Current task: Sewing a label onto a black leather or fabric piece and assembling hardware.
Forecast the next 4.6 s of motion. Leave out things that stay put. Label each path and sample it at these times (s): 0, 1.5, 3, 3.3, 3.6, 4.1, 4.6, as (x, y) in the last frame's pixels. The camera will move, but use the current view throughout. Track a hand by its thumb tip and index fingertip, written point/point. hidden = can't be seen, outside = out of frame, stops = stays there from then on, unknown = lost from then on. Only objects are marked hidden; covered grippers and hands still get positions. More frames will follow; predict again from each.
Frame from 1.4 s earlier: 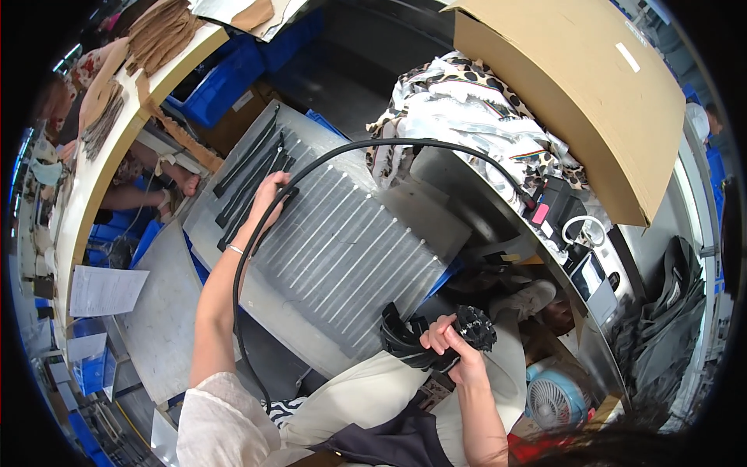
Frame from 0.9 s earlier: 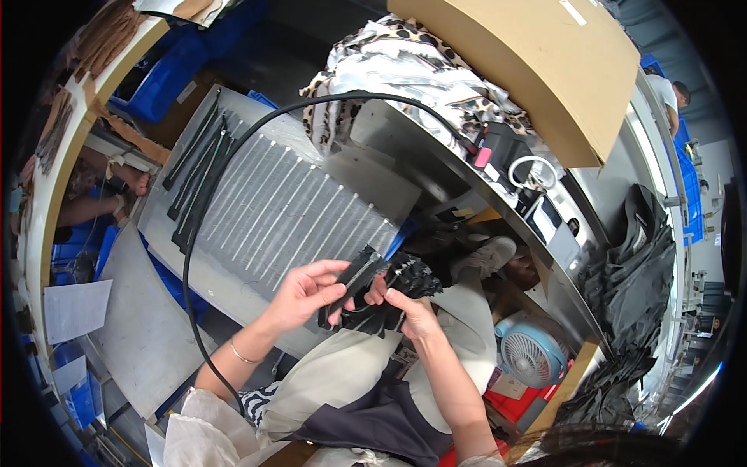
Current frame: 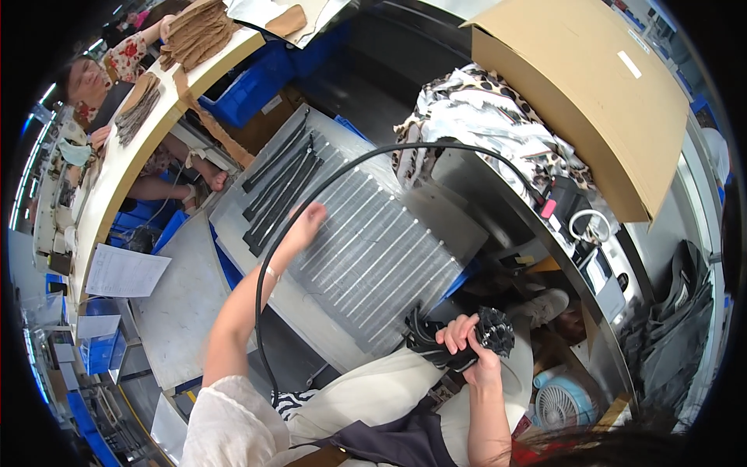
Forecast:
large bundle of black zippers: (465, 339) (436, 330) (442, 328) stops
small bunch of black zippers: (279, 182) (360, 269) (403, 313) (407, 302) (423, 315) (419, 314) (413, 347)
black zipper: (281, 210) (316, 251) (401, 280) stops
left hand: (324, 214)/(323, 209) (363, 271)/(365, 258) (374, 292)/(386, 283) (392, 294)/(403, 297) (401, 315)/(410, 318) (398, 318)/(397, 313) (385, 346)/(387, 319)
right hand: (471, 332)/(465, 339) (440, 304)/(428, 307) (430, 311)/(430, 307) (425, 309)/(432, 305) (430, 304)/(435, 303) (429, 306)/(430, 305) (444, 302)/(432, 302)

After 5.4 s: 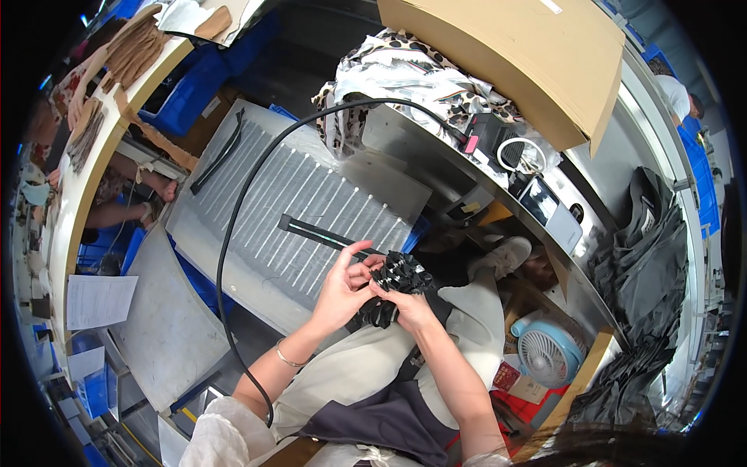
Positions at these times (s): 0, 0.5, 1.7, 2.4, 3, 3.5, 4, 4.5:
large bundle of black zippers: (394, 285) (429, 304) (467, 297) (438, 287) (441, 287) (443, 287) (434, 293) (426, 285)
black zipper: (330, 238) (330, 238) (354, 275) (478, 292) (488, 297) (401, 318) hidden hidden
left hand: (384, 285)/(369, 241) (344, 298)/(354, 269) (368, 296)/(365, 288) (395, 297)/(405, 274) (409, 281)/(421, 292) (415, 293)/(419, 305) (271, 171)/(265, 161) (252, 154)/(252, 151)
right hand: (372, 287)/(370, 263) (434, 315)/(422, 316) (474, 298)/(471, 294) (443, 260)/(421, 259) (441, 265)/(408, 260) (424, 283)/(425, 268) (442, 318)/(428, 268) (444, 309)/(423, 292)

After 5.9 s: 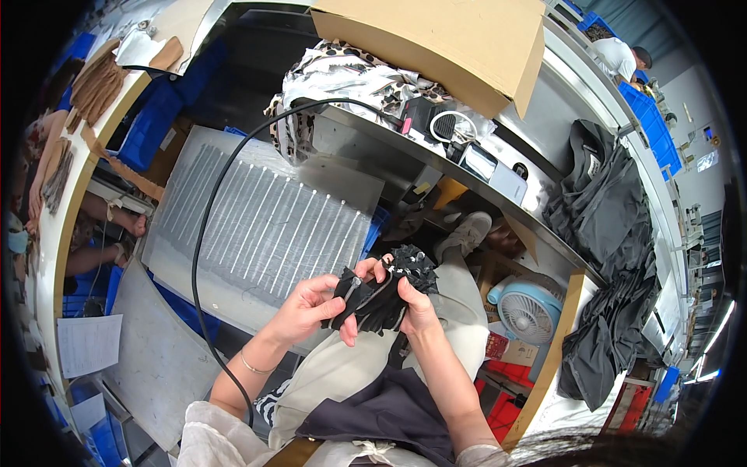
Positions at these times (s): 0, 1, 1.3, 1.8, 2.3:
large bundle of black zippers: (397, 287) (393, 294) (406, 307) (536, 426) outside
left hand: (339, 300)/(353, 297) (367, 305)/(381, 290) (375, 323)/(384, 321) (296, 281)/(304, 276) (126, 366)/(158, 380)
right hand: (403, 284)/(383, 266) (362, 316)/(359, 292) (372, 327)/(382, 312) (598, 442)/(593, 409) unknown

